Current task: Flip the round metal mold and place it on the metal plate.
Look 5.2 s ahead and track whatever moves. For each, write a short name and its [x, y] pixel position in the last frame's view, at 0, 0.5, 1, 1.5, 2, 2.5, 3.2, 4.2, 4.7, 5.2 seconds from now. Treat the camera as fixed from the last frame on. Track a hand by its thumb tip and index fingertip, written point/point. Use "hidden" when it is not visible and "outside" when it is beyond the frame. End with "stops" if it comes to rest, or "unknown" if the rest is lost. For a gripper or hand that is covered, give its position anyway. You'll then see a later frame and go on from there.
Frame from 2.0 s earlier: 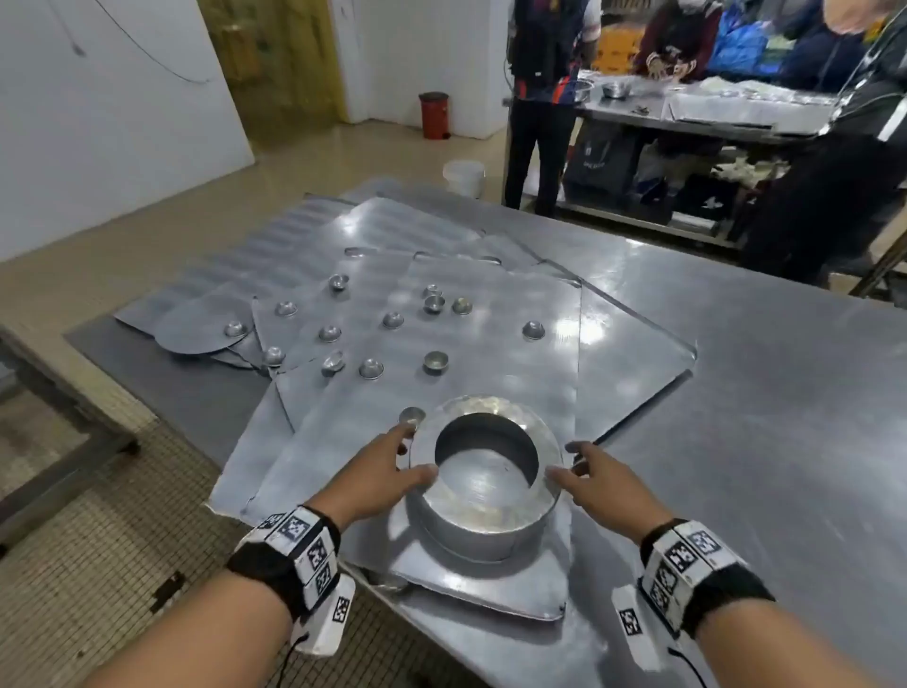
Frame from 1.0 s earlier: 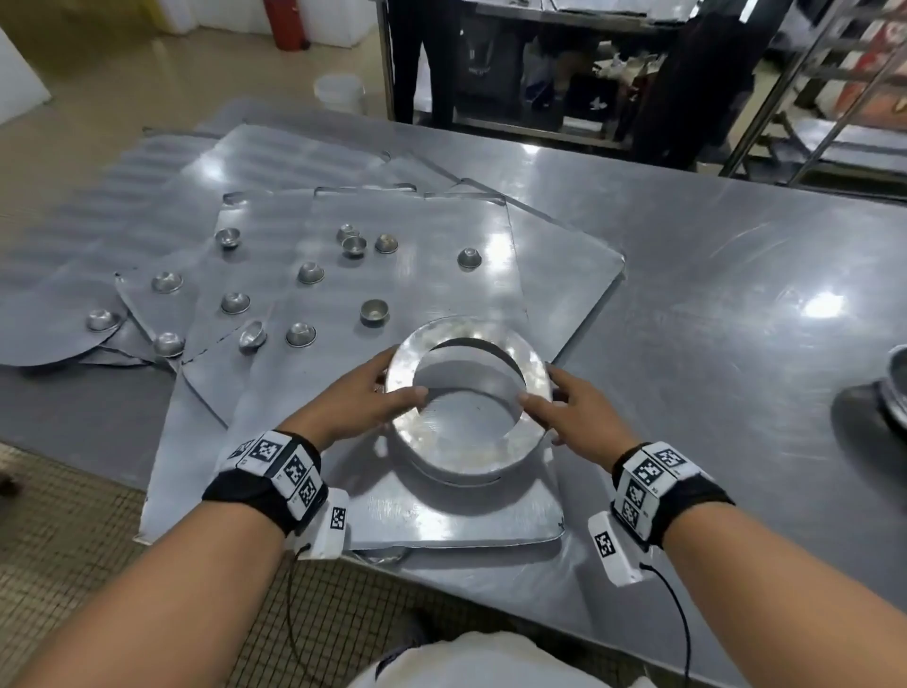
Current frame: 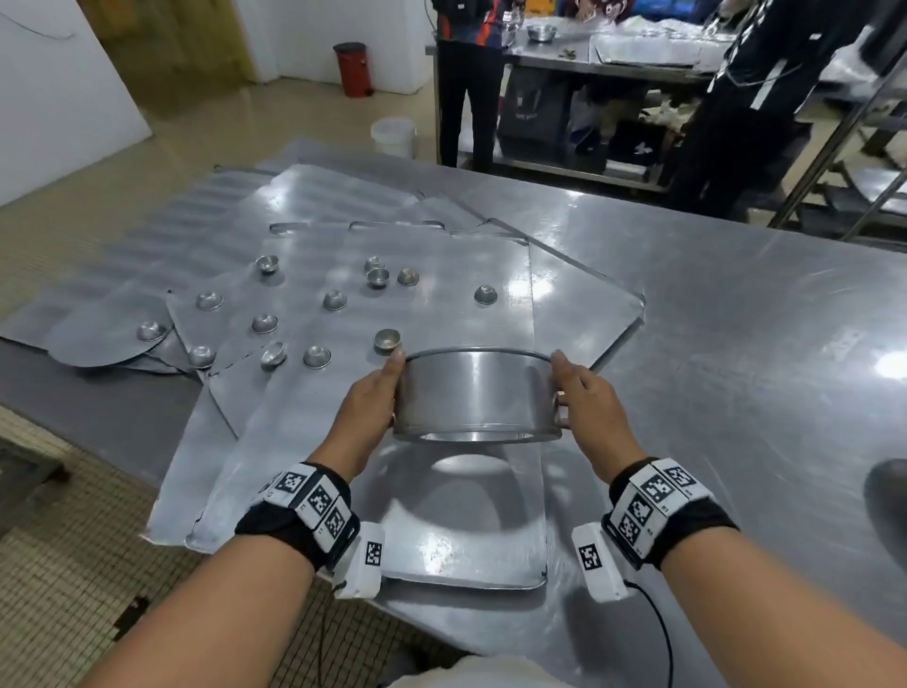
round metal ring mold: [476, 396] [468, 411] [469, 429] [467, 428] [457, 455] stops
flat round metal disc: [108, 332] [108, 332] [108, 332] [108, 332] [108, 332] [108, 332] [109, 332] [91, 335] [83, 337] [85, 324]
small metal cup: [150, 331] [150, 331] [150, 331] [150, 331] [150, 331] [150, 331] [142, 331] [196, 317] hidden hidden
left hand: [400, 343]/[416, 384] [429, 395]/[421, 369] [422, 434]/[407, 381] [418, 433]/[398, 380] [306, 370]/[303, 373] [74, 357]/[70, 369] [80, 365]/[64, 357] [69, 367]/[45, 357] [48, 374]/[28, 362] [36, 342]/[18, 335]
right hand: [558, 350]/[539, 382] [519, 402]/[529, 384] [519, 453]/[545, 409] [512, 452]/[539, 401] [355, 361]/[365, 335] [118, 335]/[143, 327] [133, 339]/[138, 327] [192, 318]/[199, 314] [127, 320]/[151, 310] [96, 300]/[131, 287]

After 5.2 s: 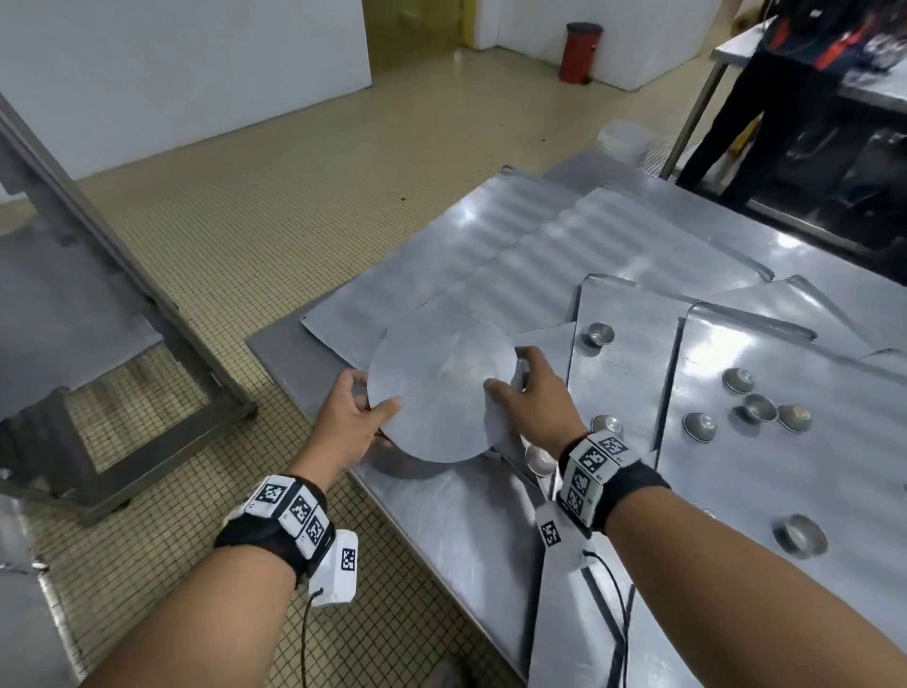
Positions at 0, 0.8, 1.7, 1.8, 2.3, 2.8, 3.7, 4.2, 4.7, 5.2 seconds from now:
flat round metal disc: [442, 386] outside outside outside outside outside outside outside outside outside
left hand: [398, 399]/[376, 379] [850, 592]/[815, 538] outside outside outside outside outside outside outside outside
right hand: [485, 379]/[504, 356] outside outside outside outside outside outside outside outside outside

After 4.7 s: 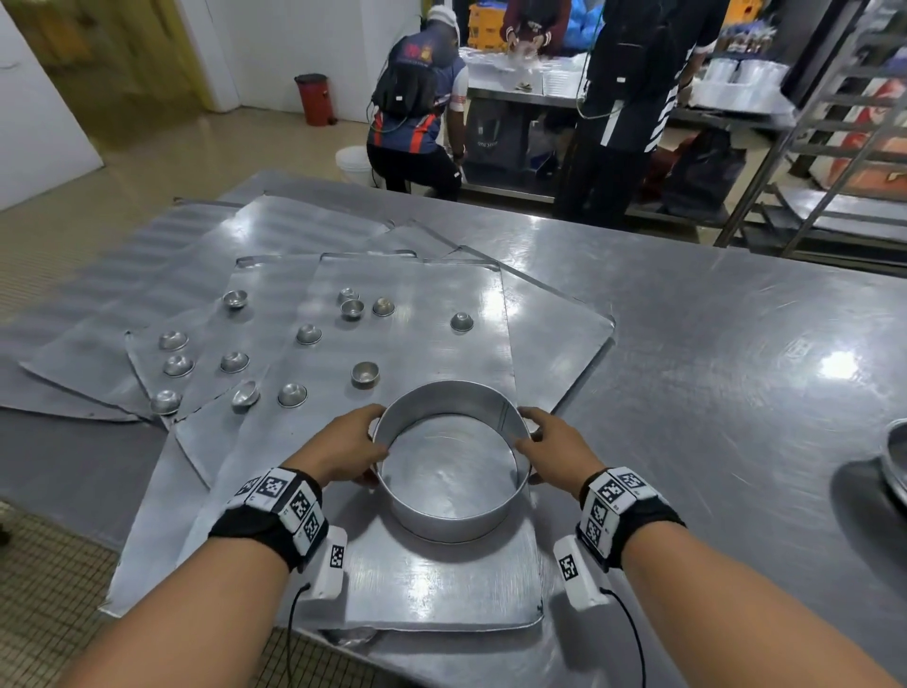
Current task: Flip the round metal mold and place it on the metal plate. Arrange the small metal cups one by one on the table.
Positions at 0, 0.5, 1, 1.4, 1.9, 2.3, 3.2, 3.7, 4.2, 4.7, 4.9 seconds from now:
round metal ring mold: [452, 460] [535, 430] [661, 442] [669, 449] [677, 403] [677, 392] stops
flat round metal disc: [451, 465] [534, 435] [663, 447] [672, 453] [677, 406] [676, 395] stops
small metal cup: [292, 396] [292, 396] [292, 396] [292, 396] [292, 396] [292, 396] [292, 396] [292, 396] [292, 396] [316, 409] [319, 413]
small metal cup: [350, 446] [350, 446] [350, 446] [350, 446] [350, 446] [350, 446] [350, 446] [350, 446] [350, 446] [359, 442] [371, 441]
left hand: [381, 449]/[396, 419] [472, 397]/[494, 368] [598, 423]/[611, 389] [618, 422]/[627, 399] [635, 376]/[639, 358] [642, 365]/[632, 351] [490, 388]/[477, 386] [321, 413]/[315, 410] [289, 410]/[288, 377] [319, 422]/[313, 390] [319, 420]/[313, 406]
right hand: [516, 437]/[513, 410] [612, 430]/[606, 392] [750, 492]/[751, 443] [745, 483]/[743, 452] [744, 421]/[743, 404] [746, 406]/[760, 390] [551, 385]/[555, 379] [386, 413]/[393, 405] [337, 453]/[348, 412] [348, 455]/[356, 420] [359, 454]/[368, 418]

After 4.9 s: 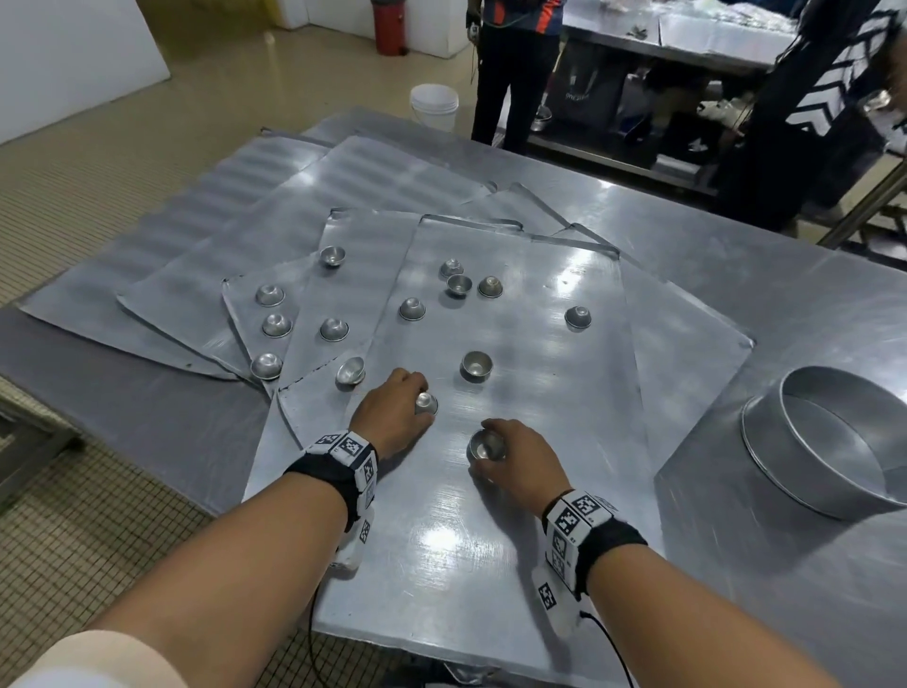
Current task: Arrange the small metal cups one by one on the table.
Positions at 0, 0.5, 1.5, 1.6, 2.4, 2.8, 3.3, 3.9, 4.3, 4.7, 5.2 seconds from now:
small metal cup: [425, 403] [436, 414] [456, 429] [476, 436] [741, 525] [770, 543] [789, 517] [810, 514] stops
small metal cup: [486, 447] [493, 447] [525, 460] [548, 463] [837, 595] [854, 591] [843, 541] [849, 533] stops
left hand: [431, 414]/[423, 396] [446, 426]/[439, 413] [476, 449]/[460, 419] [497, 458]/[479, 436] [771, 569]/[752, 516] [798, 577]/[782, 542] [829, 550]/[799, 502] [849, 539]/[832, 513] [852, 547]/[823, 502] [808, 502]/[778, 490] [573, 456]/[550, 450]
right hand: [475, 461]/[483, 419] [480, 462]/[490, 422] [514, 476]/[526, 437] [537, 478]/[548, 437] [819, 610]/[836, 574] [849, 612]/[858, 582] [837, 556]/[852, 542] [844, 546]/[858, 530] [847, 547]/[860, 527] [854, 502]/[848, 499] [615, 474]/[611, 461]

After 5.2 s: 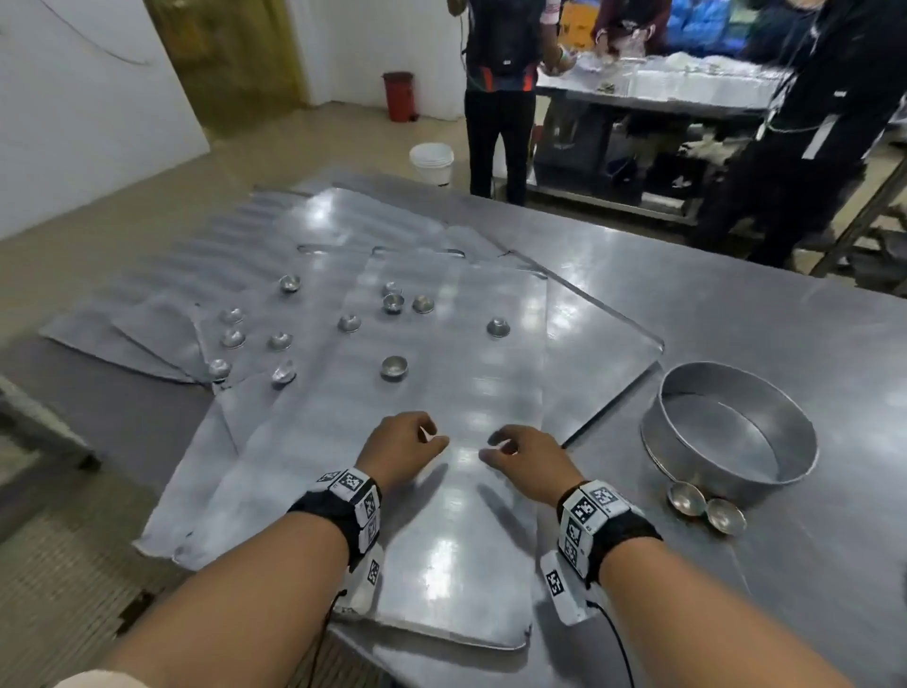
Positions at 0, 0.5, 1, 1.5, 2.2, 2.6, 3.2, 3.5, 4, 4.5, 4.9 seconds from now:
small metal cup: [283, 373] [283, 373] [284, 370] [289, 373] [337, 397] [413, 417] [587, 494] [636, 527] [666, 545] [678, 537] [690, 533]
small metal cup: [394, 369] [394, 369] [393, 367] [396, 371] [407, 406] [476, 439] [661, 533] [717, 573] [730, 579] [726, 560] [730, 553]
left hand: [449, 435]/[436, 433] [310, 394]/[301, 387] [295, 372]/[283, 354] [301, 380]/[286, 362] [351, 404]/[340, 388] [422, 433]/[418, 406] [601, 520]/[591, 487] [649, 556]/[645, 515] [675, 574]/[669, 537] [694, 564]/[668, 531] [697, 556]/[689, 525]
right hand: [480, 449]/[488, 442] [394, 395]/[405, 386] [380, 371]/[393, 349] [383, 380]/[394, 353] [397, 417]/[404, 403] [461, 450]/[477, 421] [634, 541]/[662, 517] [692, 583]/[720, 556] [716, 596]/[736, 561] [712, 569]/[732, 555] [718, 565]/[733, 552]

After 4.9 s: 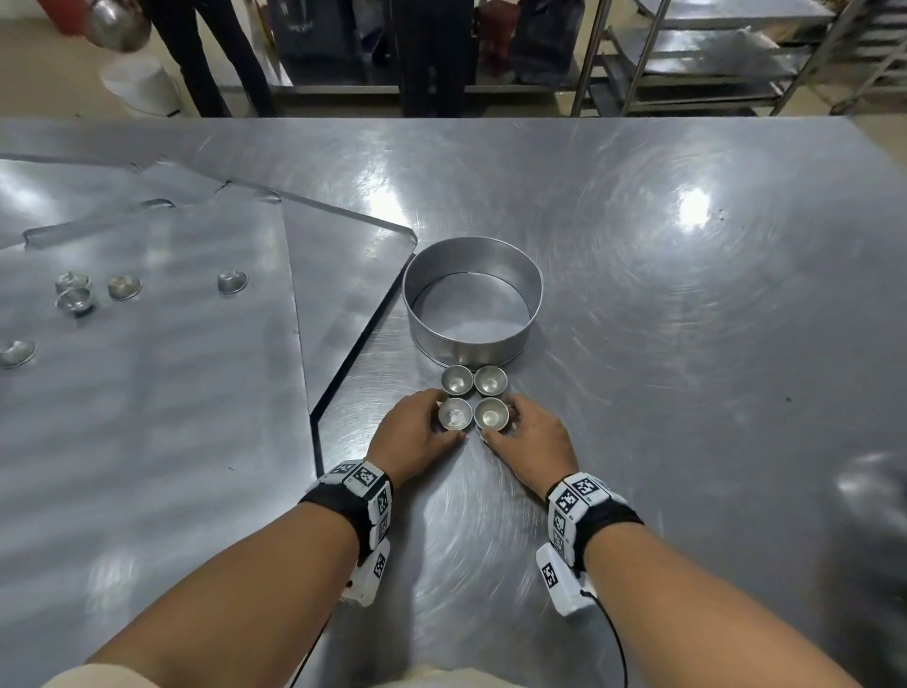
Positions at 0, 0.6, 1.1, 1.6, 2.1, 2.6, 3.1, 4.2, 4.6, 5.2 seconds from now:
small brassy metal cup: [123, 287] [123, 287] [123, 287] [123, 287] [123, 287] [123, 287] [143, 307] [111, 402] [102, 421] [115, 422]
small metal cup: [231, 282] [231, 282] [231, 282] [231, 282] [231, 282] [229, 279] [238, 299] [215, 387] [209, 401] [209, 406]
left hand: [465, 432]/[454, 407] [468, 431]/[456, 405] [450, 426]/[431, 395] [231, 398]/[224, 392] [97, 349]/[93, 337] [125, 288]/[112, 261] [133, 310]/[137, 306] [122, 401]/[107, 399] [115, 430]/[86, 431] [123, 432]/[113, 402]
right hand: [485, 429]/[496, 411] [486, 426]/[495, 410] [481, 407]/[492, 391] [276, 371]/[298, 356] [162, 321]/[187, 308] [197, 289]/[213, 260] [220, 304]/[226, 286] [184, 388]/[196, 372] [174, 403]/[190, 392] [178, 416]/[192, 399]

